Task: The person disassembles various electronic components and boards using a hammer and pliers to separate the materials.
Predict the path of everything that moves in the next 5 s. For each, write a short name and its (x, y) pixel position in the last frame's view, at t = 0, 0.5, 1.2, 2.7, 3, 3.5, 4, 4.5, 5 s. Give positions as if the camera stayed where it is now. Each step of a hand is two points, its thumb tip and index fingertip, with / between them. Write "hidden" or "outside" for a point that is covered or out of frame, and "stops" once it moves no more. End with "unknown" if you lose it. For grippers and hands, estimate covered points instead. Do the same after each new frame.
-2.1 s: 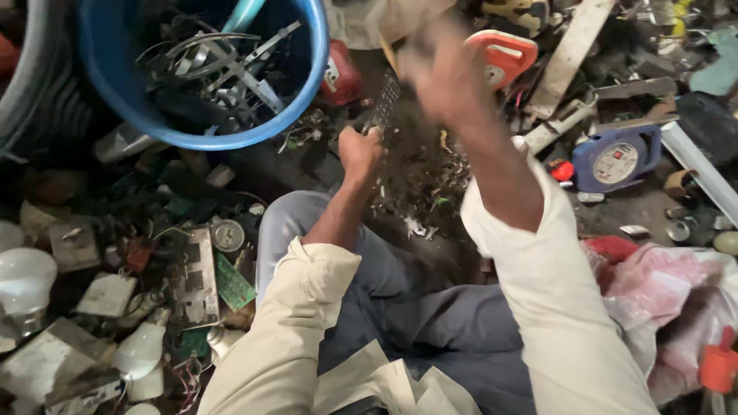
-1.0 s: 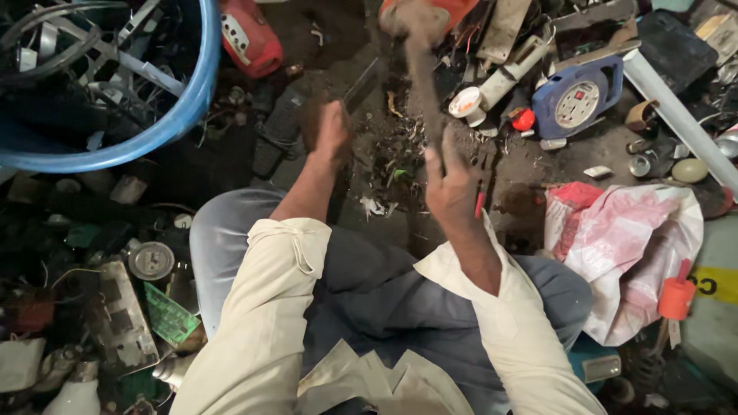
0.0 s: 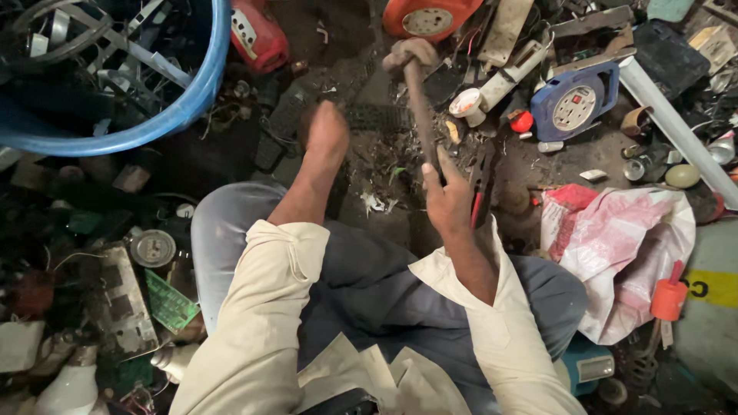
claw hammer: (421, 113) (374, 144) (422, 121) (440, 129) stops
slim black remote control: (352, 92) (348, 82) (358, 89) (399, 144) (398, 139) (293, 98) hidden hidden hidden
wide black remote control: (283, 124) (283, 124) (283, 124) (283, 124) (283, 124) (288, 115) (294, 104) (365, 117) (419, 98)
green circuit board: hidden hidden hidden (466, 154) (428, 161) (507, 175) (468, 186) (434, 181) (428, 191)
left hand: (334, 112)/(332, 115) (336, 98)/(346, 101) (344, 98)/(338, 90) (370, 132)/(378, 112) (400, 152)/(390, 140) (315, 91)/(303, 88) (295, 124)/(267, 101) (361, 113)/(360, 111) (369, 90)/(379, 100)
right hand: (426, 166)/(435, 145) (399, 185)/(405, 162) (420, 169)/(423, 160) (448, 146)/(449, 142) (410, 163)/(407, 163) (496, 174)/(488, 170) (458, 173)/(453, 171) (415, 176)/(412, 171) (422, 168)/(419, 160)

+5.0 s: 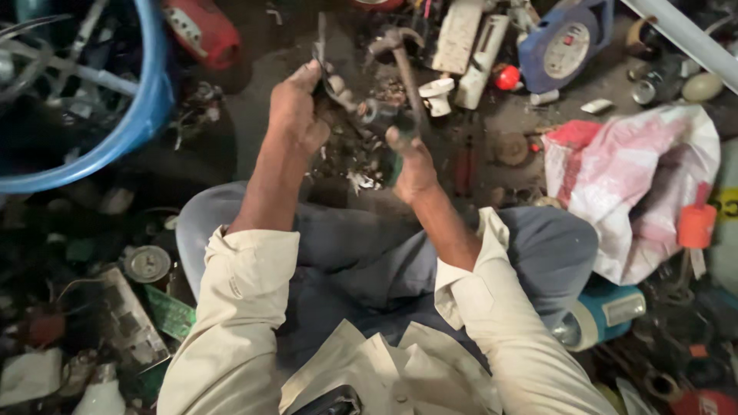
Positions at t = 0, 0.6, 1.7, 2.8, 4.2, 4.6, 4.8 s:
red-handled pliers: (465, 156) (465, 156) (465, 156) (352, 185) (422, 120) (411, 125) (411, 125)
wide black remote control: (323, 58) (342, 126) stops
green circuit board: (400, 156) (431, 126) hidden hidden hidden hidden hidden
small black component with wires: (378, 114) (376, 125) hidden hidden hidden (387, 144) (365, 125)
left hand: (309, 59)/(322, 67) (374, 141)/(372, 121) (348, 91)/(340, 89) (320, 66)/(327, 59) (280, 75)/(274, 73) (326, 132)/(324, 132) (365, 158)/(360, 154)
right hand: (388, 133)/(385, 124) (403, 122)/(414, 110) (407, 172)/(411, 163) (356, 203)/(353, 181) (403, 142)/(422, 135) (380, 149)/(392, 132) (380, 140)/(372, 132)

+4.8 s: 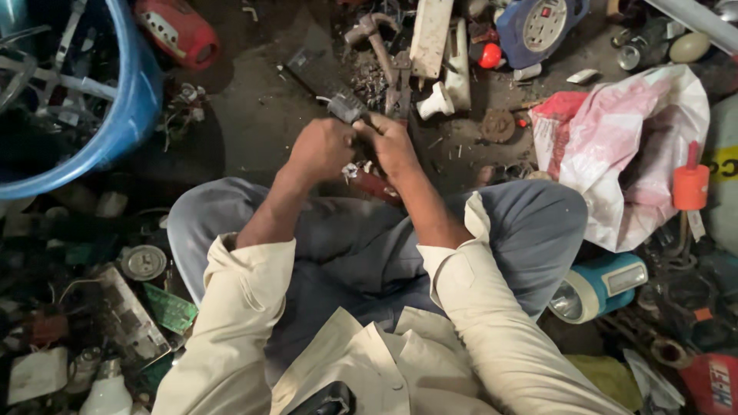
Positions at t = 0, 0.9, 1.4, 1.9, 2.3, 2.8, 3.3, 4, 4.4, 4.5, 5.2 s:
wide black remote control: (323, 78) (323, 78) (323, 78) (271, 97) (275, 82) (275, 82) (275, 82) (275, 82) (275, 82) (275, 82) (327, 55)
small black component with wires: (347, 110) (373, 109) (388, 126) (433, 112) (406, 128) (379, 127) (398, 120) (230, 32) (241, 23) hidden hidden
left hand: (350, 141)/(344, 138) (312, 78)/(315, 92) (324, 87)/(328, 75) (307, 85)/(304, 74) (350, 124)/(350, 126) (367, 129)/(368, 135) (341, 90)/(341, 106) (165, 34)/(232, 20) (165, 55)/(210, 71) (204, 53)/(230, 76) (321, 81)/(322, 76)
right hand: (363, 123)/(356, 117) (364, 120)/(372, 97) (394, 123)/(390, 115) (411, 120)/(427, 107) (396, 131)/(407, 107) (391, 118)/(392, 110) (392, 124)/(394, 118) (222, 3)/outside (236, 31)/(247, 19) outside (365, 109)/(370, 93)

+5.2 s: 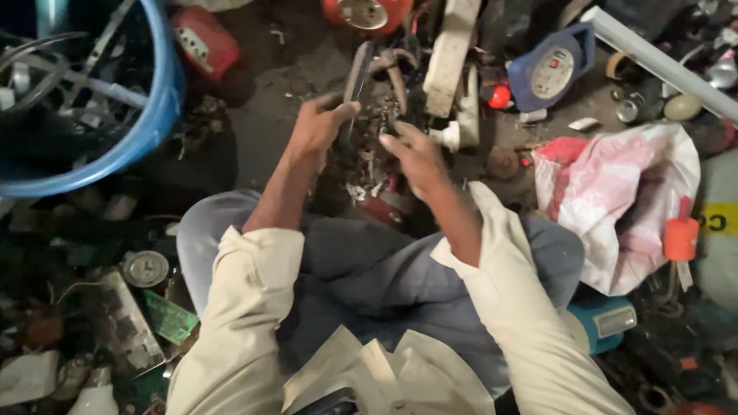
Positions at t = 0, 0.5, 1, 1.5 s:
wide black remote control: (355, 86) (315, 90) (324, 101) (316, 80)
left hand: (348, 110)/(349, 105) (306, 114)/(305, 113) (309, 113)/(306, 113) (310, 106)/(310, 111)
right hand: (388, 139)/(392, 125) (400, 152)/(414, 145) (409, 159)/(422, 147) (383, 181)/(383, 176)

